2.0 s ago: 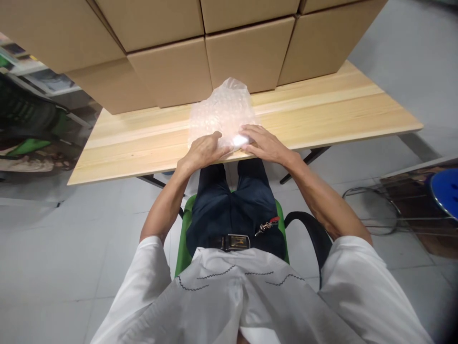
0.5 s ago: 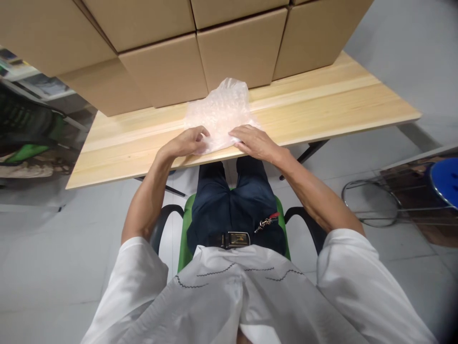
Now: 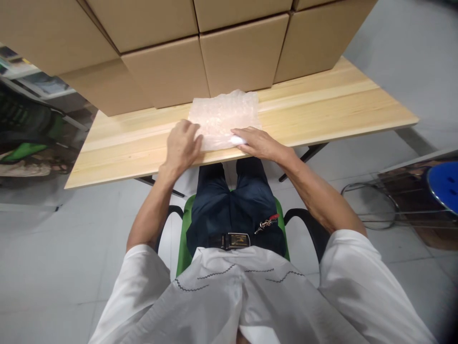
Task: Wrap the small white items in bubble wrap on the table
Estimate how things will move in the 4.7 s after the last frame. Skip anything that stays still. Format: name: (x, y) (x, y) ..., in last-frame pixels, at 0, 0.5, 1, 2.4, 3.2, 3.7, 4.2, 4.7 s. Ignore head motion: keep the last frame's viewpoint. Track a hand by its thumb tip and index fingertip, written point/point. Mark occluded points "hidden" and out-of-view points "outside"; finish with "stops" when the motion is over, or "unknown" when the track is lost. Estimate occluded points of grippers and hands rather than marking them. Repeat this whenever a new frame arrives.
pinkish bubble wrap sheet: (224, 119) (227, 117) (230, 117) (229, 119) (230, 118) (232, 119) (236, 123) (235, 121)
small white oval case: (237, 140) (241, 137) (239, 133) (243, 131) (244, 129) (241, 127) (246, 127) hidden
left hand: (202, 139)/(204, 129) (232, 142)/(236, 137) (228, 133)/(227, 137) (238, 133)/(230, 140) (238, 135)/(236, 131) (237, 126)/(235, 122) (239, 123)/(233, 126) (235, 112)/(233, 115)
right hand: (238, 146)/(228, 134) (240, 143)/(234, 133) (247, 133)/(244, 131) (244, 133)/(242, 126) (251, 121)/(244, 124) (244, 132)/(241, 126) (250, 121)/(252, 132) (244, 129)/(237, 120)

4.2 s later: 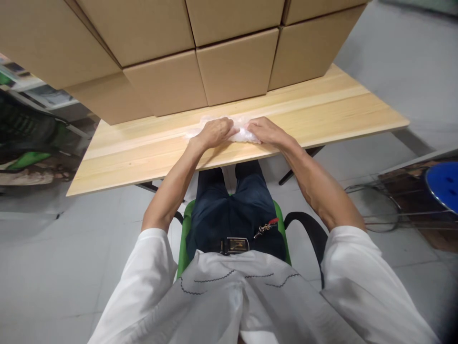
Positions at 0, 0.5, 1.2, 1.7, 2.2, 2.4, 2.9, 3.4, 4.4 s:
pinkish bubble wrap sheet: (233, 129) (232, 127) (223, 127) (222, 126) (219, 125) (216, 118) (239, 122) (243, 126) (218, 119)
small white oval case: (242, 133) hidden hidden (227, 127) (226, 128) (226, 130) hidden hidden hidden
left hand: (235, 129)/(230, 132) (231, 118)/(229, 121) (235, 140)/(233, 129) (222, 134)/(218, 122) (209, 114)/(212, 113) (210, 107)/(210, 107) (243, 141)/(237, 116) (242, 141)/(240, 121) (214, 107)/(214, 112)
right hand: (245, 126)/(248, 137) (240, 134)/(233, 126) (238, 130)/(234, 125) (238, 135)/(235, 128) (239, 137)/(232, 125) (238, 139)/(230, 128) (236, 141)/(231, 134) (236, 138)/(236, 108) (231, 124)/(231, 110)

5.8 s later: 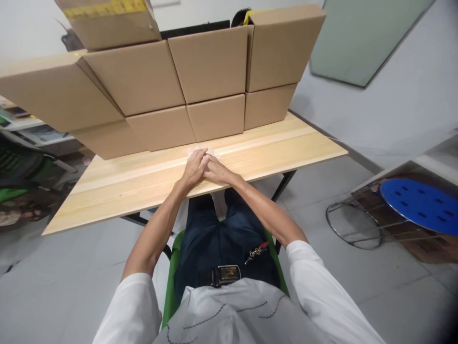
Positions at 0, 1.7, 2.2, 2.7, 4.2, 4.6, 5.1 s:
pinkish bubble wrap sheet: (205, 153) (206, 161) (201, 158) stops
left hand: (208, 156)/(210, 150) (209, 167)/(203, 154) (206, 167)/(205, 157) (212, 171)/(205, 162) (180, 155)/(176, 173) (187, 157)/(182, 173) (196, 165)/(194, 169)

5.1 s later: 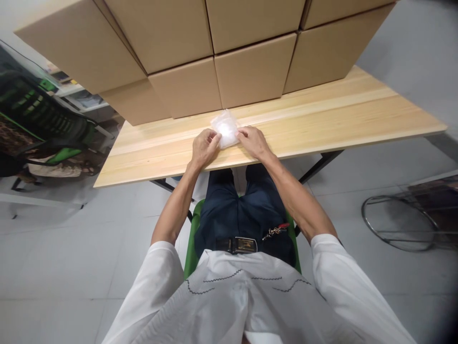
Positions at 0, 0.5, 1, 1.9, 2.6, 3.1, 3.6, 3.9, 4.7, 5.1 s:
pinkish bubble wrap sheet: (225, 129) (226, 126) (224, 124) (235, 142) (232, 140) (230, 141) (234, 138) (229, 137) (239, 131) (239, 130)
small white oval case: (225, 130) (225, 128) hidden hidden hidden hidden hidden hidden hidden (203, 146)
left hand: (219, 135)/(216, 139) (220, 139)/(219, 138) (225, 134)/(219, 122) (228, 154)/(229, 149) (231, 143)/(225, 125) (215, 139)/(218, 128) (212, 147)/(216, 149) (199, 147)/(203, 145) (218, 149)/(224, 147) (200, 153)/(207, 144)
right hand: (235, 134)/(235, 140) (233, 137)/(229, 133) (229, 137)/(231, 138) (239, 138)/(235, 135) (234, 148)/(233, 128) (238, 147)/(234, 141) (244, 144)/(238, 139) (248, 142)/(242, 137) (236, 147)/(231, 139) (243, 145)/(239, 136)

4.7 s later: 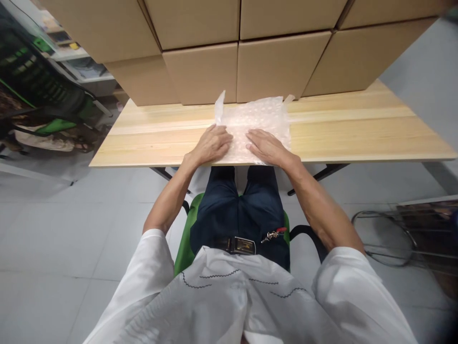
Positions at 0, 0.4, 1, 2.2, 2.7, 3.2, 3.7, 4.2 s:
small white oval case: hidden (210, 139) (209, 141) (219, 128) (219, 128) (220, 128) (222, 127) (224, 125)
left hand: (226, 145)/(232, 143) (206, 145)/(215, 138) (208, 147)/(211, 142) (218, 145)/(214, 131) (223, 114)/(219, 110) unknown
right hand: (245, 145)/(241, 136) (252, 144)/(248, 134) (265, 139)/(264, 130) (258, 149)/(256, 138) (252, 117)/(250, 115) (251, 118)/(254, 110) (289, 110)/(294, 106) (238, 115)/(238, 110)

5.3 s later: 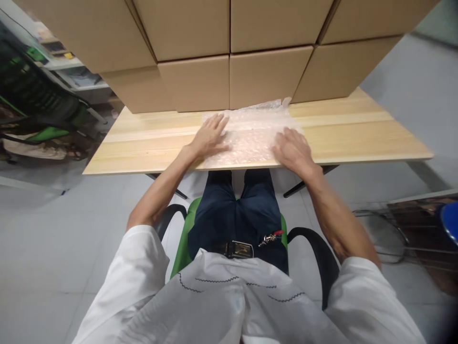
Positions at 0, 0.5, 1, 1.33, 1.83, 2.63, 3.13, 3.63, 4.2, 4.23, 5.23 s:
left hand: (236, 151)/(231, 121) (233, 174)/(224, 147) (228, 178)/(220, 147) (230, 173)/(225, 148) (222, 171)/(221, 148) (219, 170)/(216, 148) (218, 169)/(216, 149) (232, 171)/(229, 147) (241, 173)/(237, 147) (240, 173)/(235, 147) (219, 164)/(216, 156)
right hand: (272, 145)/(275, 136) (277, 150)/(278, 139) (252, 154)/(250, 140) (232, 161)/(232, 147) (264, 153)/(266, 141) (206, 159)/(210, 147) (244, 148)/(249, 137) (262, 147)/(266, 136) (269, 149)/(274, 136) (269, 149)/(274, 136) (258, 134)/(261, 125)

